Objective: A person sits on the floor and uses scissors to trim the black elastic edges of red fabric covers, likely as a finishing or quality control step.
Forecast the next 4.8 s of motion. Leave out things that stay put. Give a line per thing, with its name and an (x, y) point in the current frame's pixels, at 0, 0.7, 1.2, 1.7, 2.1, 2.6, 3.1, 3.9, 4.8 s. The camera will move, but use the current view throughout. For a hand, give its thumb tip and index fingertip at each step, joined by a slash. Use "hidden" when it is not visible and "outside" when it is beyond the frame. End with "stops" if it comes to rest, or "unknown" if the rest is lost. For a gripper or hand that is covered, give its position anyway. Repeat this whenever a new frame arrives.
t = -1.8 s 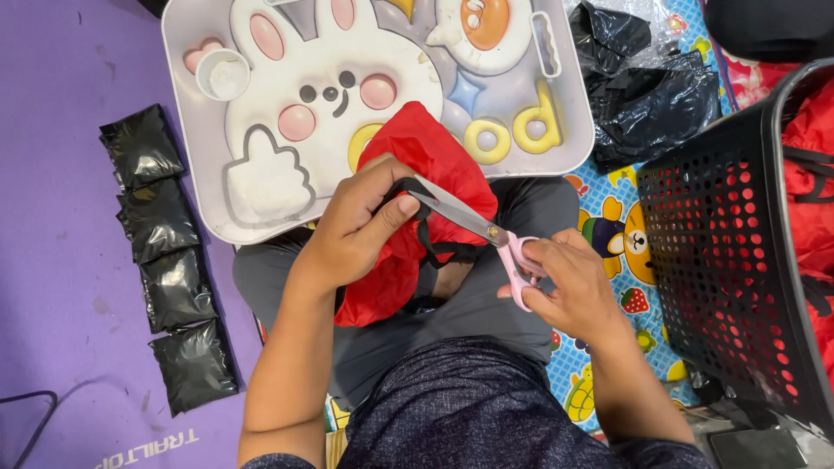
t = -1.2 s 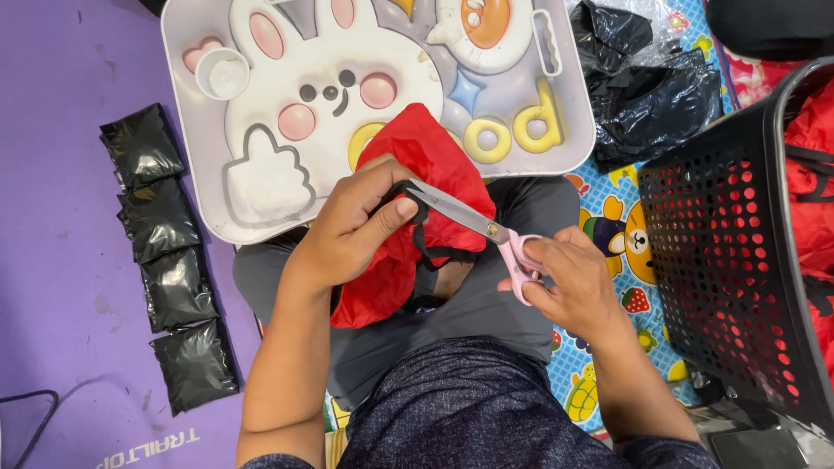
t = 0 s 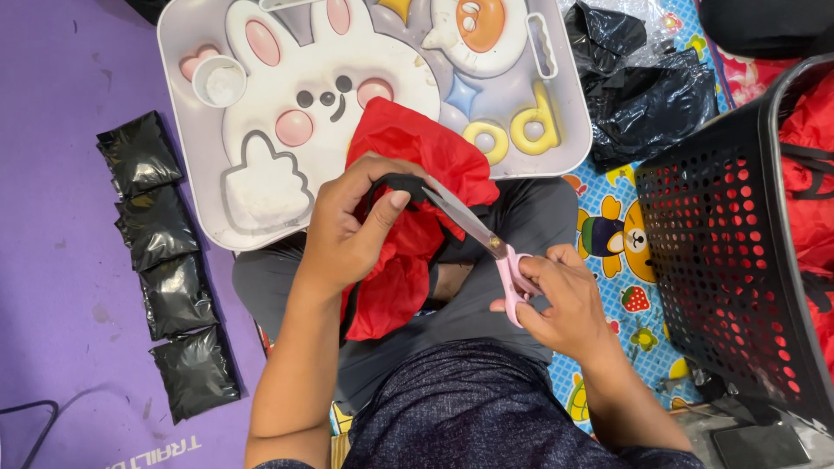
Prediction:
pink-handled scissors: (495, 244) (489, 257) (485, 257) (521, 237) (500, 254) (498, 244) (518, 235) (482, 217) (497, 222)
red fabric cover with black elastic edge: (410, 208) (418, 207) (421, 211) (421, 206) (422, 210) (424, 211) (424, 197) (416, 182) (419, 125)
left hand: (405, 190)/(421, 187) (417, 194)/(427, 193) (415, 197)/(425, 195) (416, 192)/(423, 190) (424, 190)/(423, 181) (425, 191)/(426, 183) (425, 177)/(429, 170) (364, 94)/(355, 65) (409, 158)/(397, 136)
right hand: (501, 292)/(513, 274) (484, 314)/(506, 297) (482, 317)/(502, 299) (504, 309)/(517, 291) (490, 311)/(514, 296) (508, 295)/(516, 277) (505, 300)/(517, 284) (493, 294)/(495, 272) (490, 280)/(513, 256)

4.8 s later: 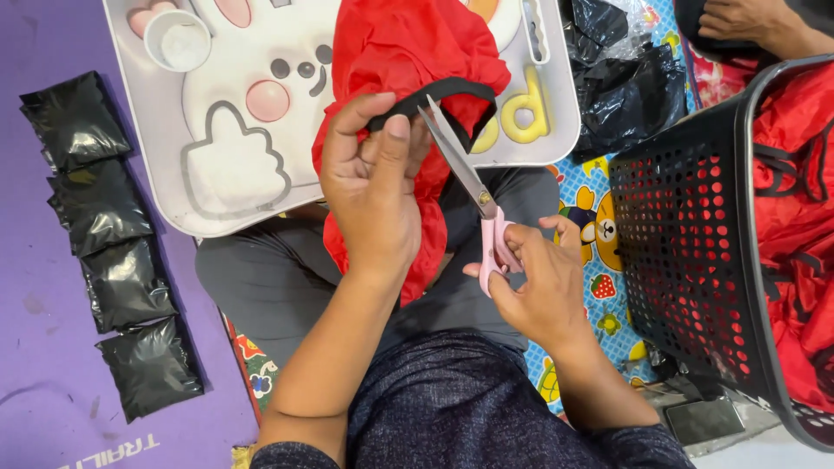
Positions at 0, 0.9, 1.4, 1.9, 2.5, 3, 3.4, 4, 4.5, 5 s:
pink-handled scissors: (485, 202) (481, 198) (487, 193) (505, 201) (520, 200) (481, 213) (477, 219) (473, 222) (468, 217) (468, 213)
red fabric cover with black elastic edge: (410, 91) (386, 96) (406, 124) (403, 126) (399, 118) (389, 103) (383, 103) stops
left hand: (399, 129)/(385, 103) (394, 135)/(380, 105) (380, 128)/(382, 111) (387, 128)/(383, 112) (393, 139)/(388, 109) (396, 139)/(381, 117) (394, 143)/(381, 124) (387, 141)/(368, 127) (386, 143)/(368, 126) (394, 145)/(376, 127)
right hand: (475, 263)/(501, 239) (481, 255)/(497, 241) (478, 251)/(501, 233) (511, 271)/(532, 256) (518, 272)/(531, 251) (494, 270)/(505, 251) (483, 278)/(493, 254) (477, 277)/(487, 255) (466, 262)/(485, 246) (467, 266)/(480, 251)

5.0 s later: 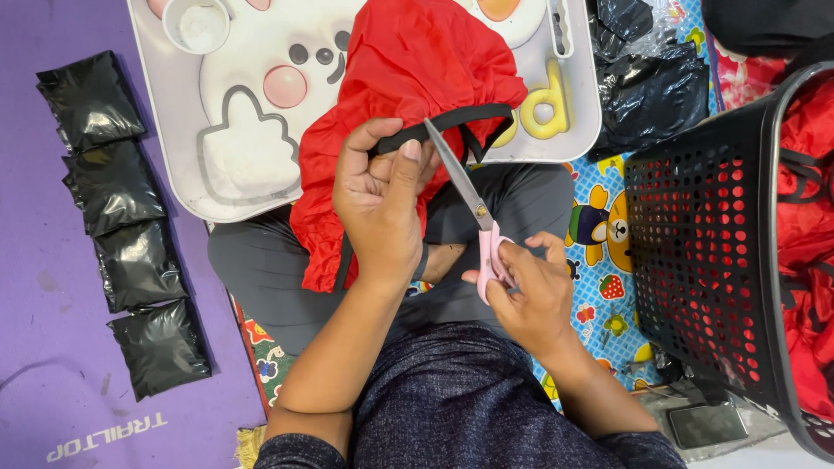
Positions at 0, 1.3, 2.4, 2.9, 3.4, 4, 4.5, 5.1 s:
pink-handled scissors: (481, 212) (546, 56) (581, 66) (494, 195) (498, 193) (523, 188) (502, 194) (510, 188)
red fabric cover with black elastic edge: (401, 104) (441, 130) (429, 141) (424, 134) (424, 127) (424, 137) stops
left hand: (413, 142)/(395, 123) (437, 153)/(441, 153) (423, 129)/(440, 122) (424, 121)/(435, 98) (431, 121)/(433, 95) (432, 120)/(436, 96) (435, 130)/(440, 106) (426, 121)/(441, 104)
right hand: (477, 265)/(492, 251) (516, 142)/(542, 110) (525, 140)/(563, 112) (487, 249)/(510, 235) (501, 243)/(517, 228) (517, 238)/(526, 222) (504, 242)/(518, 222) (520, 231)/(532, 212)

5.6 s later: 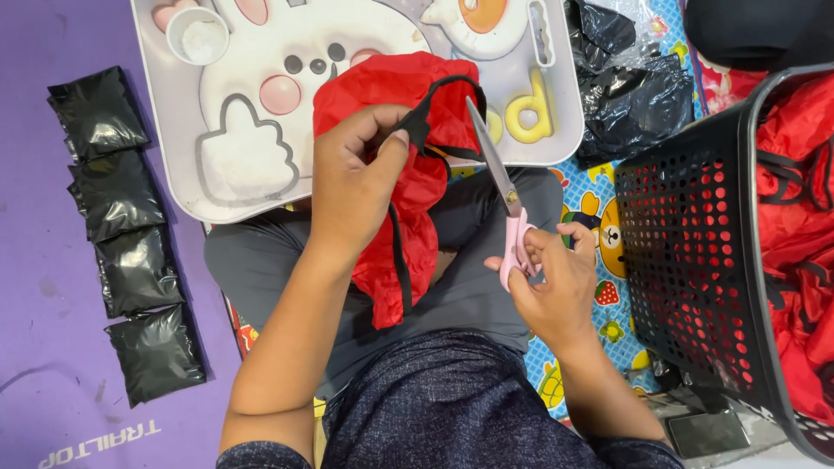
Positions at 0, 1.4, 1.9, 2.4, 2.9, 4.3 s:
pink-handled scissors: (512, 199) (516, 194) (526, 192) (620, 197) hidden hidden
red fabric cover with black elastic edge: (404, 159) (410, 161) (411, 166) (360, 76) outside outside
left hand: (402, 139)/(423, 123) (401, 141)/(426, 135) (401, 138)/(427, 132) outside (415, 58)/(413, 56) (327, 80)/(298, 84)
right hand: (509, 253)/(522, 245) (543, 233)/(549, 217) (535, 227)/(550, 213) (587, 244)/(599, 233) (557, 265)/(557, 254) (468, 86)/(462, 110)

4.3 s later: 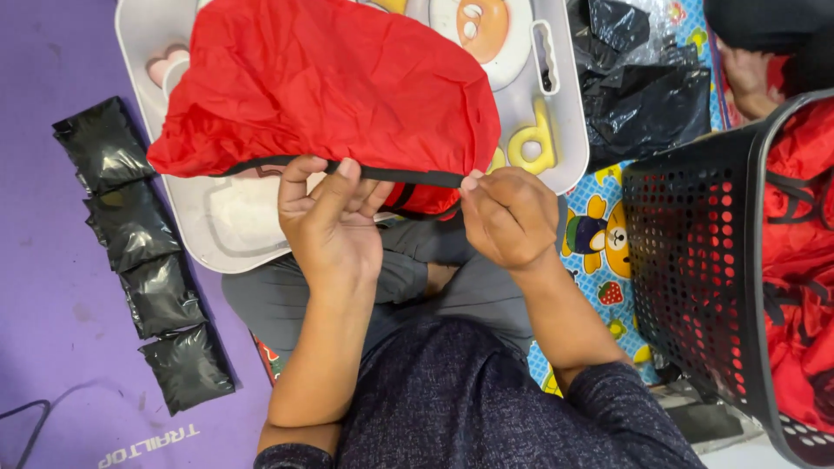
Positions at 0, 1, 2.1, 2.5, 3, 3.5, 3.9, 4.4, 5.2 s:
red fabric cover with black elastic edge: (339, 94) (322, 82) (353, 96) (368, 97) (349, 104) (355, 110) (350, 107) (377, 123) (349, 153)
left hand: (342, 164)/(317, 166) (273, 167)/(246, 173) (256, 175)/(244, 170) (418, 229)/(406, 205) (367, 195)/(359, 192) (381, 202)/(374, 191) (208, 204)/(223, 205) (339, 200)/(351, 207) (207, 251)/(242, 291)
right hand: (469, 167)/(464, 187) (478, 144)/(486, 182) (497, 172)/(478, 202) (493, 181)/(472, 205) (491, 182)/(486, 209) (432, 204)/(425, 178) (531, 151)/(540, 186) (436, 201)/(415, 167) (489, 158)/(492, 156)

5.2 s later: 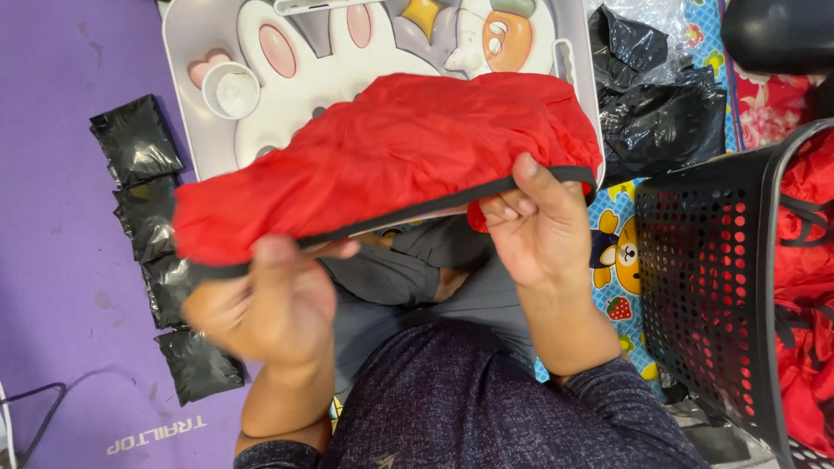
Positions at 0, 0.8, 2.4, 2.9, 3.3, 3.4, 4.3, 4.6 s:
red fabric cover with black elastic edge: (397, 156) (441, 138) (252, 83) (385, 72) (399, 90) (403, 86) (416, 106) (410, 109)
left hand: (266, 240)/(293, 279) (282, 198)/(295, 195) (63, 248)/(33, 223) (434, 150)/(404, 119) (432, 170)/(432, 166) (427, 160)/(427, 158) (373, 171)/(342, 148) (393, 173)/(369, 157)
right hand: (525, 167)/(528, 166) (492, 148)/(484, 154) (436, 204)/(426, 180) (453, 204)/(463, 203) (461, 194)/(477, 182) (491, 177)/(491, 174) (537, 181)/(537, 193) (510, 204)/(523, 203)

